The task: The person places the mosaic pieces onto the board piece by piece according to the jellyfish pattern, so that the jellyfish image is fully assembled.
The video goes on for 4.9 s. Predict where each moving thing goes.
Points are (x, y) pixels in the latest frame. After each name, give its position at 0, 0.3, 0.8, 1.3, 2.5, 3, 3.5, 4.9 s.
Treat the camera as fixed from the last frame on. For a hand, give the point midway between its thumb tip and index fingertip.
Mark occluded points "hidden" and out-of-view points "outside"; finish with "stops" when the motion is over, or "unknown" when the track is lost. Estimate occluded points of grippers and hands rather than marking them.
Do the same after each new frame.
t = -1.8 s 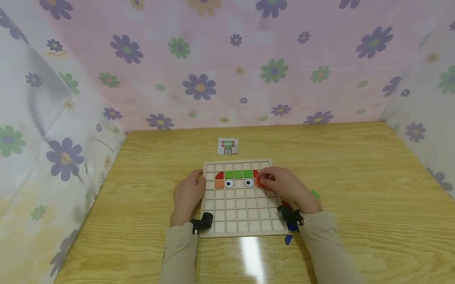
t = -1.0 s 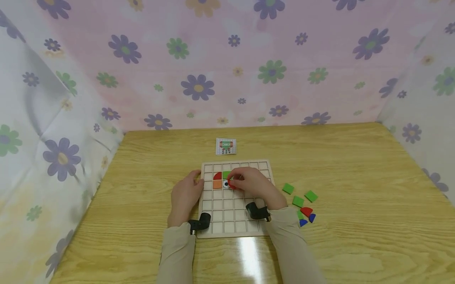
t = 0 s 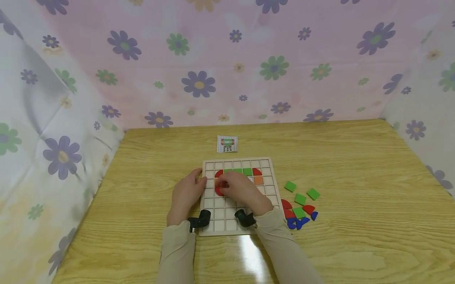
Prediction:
green square mosaic piece: (290, 186) (290, 186) (290, 186) (290, 186) (290, 186) (290, 185) (290, 185) (273, 180)
right hand: (222, 189) (222, 191) (221, 191) (231, 183) (289, 180) (292, 187) (293, 186) (273, 182)

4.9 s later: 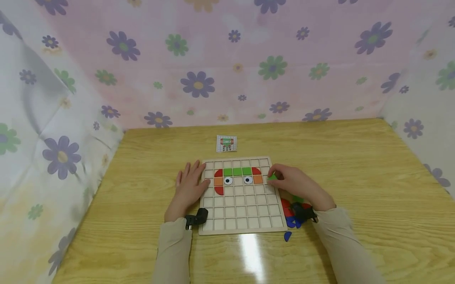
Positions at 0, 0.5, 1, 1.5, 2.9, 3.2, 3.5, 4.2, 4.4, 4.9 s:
green square mosaic piece: (273, 179) (258, 186) (243, 188) (231, 189) stops
right hand: (273, 181) (256, 184) (243, 186) (235, 186) (235, 186) (245, 188) (256, 186) (287, 180) (296, 179) (310, 188)

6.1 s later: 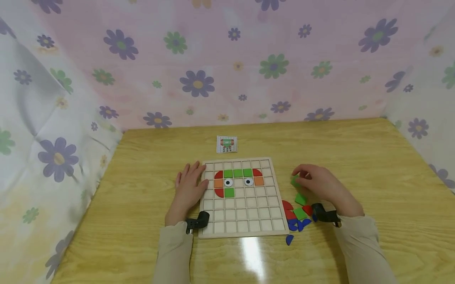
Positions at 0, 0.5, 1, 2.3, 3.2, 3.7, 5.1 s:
green square mosaic piece: (296, 181) (279, 182) (265, 185) (238, 191) (239, 192) (239, 188) (239, 188)
right hand: (299, 179) (283, 180) (268, 183) (242, 190) (244, 191) (244, 191) (273, 191)

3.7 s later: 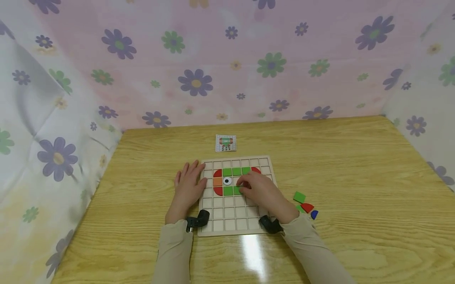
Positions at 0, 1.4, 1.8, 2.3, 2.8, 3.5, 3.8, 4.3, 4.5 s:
green square mosaic piece: (299, 197) (299, 197) (299, 197) (303, 198) (299, 189) (296, 182) (293, 177) (279, 173) (271, 173)
right hand: (242, 190) (272, 189) (290, 189) (303, 198) (301, 191) (299, 184) (296, 179) (282, 172) (274, 172)

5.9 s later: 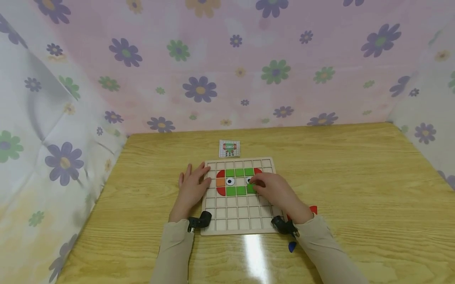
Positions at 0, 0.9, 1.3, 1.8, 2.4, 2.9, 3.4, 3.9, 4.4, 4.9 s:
red quarter-circle mosaic piece: (314, 209) (314, 209) (314, 209) (314, 209) (314, 209) (307, 207) (302, 199) (302, 196) (295, 191) (281, 189)
right hand: (255, 186) (257, 185) (268, 184) (285, 191) (309, 198) (307, 207) (306, 202) (304, 197) (296, 191) (280, 189)

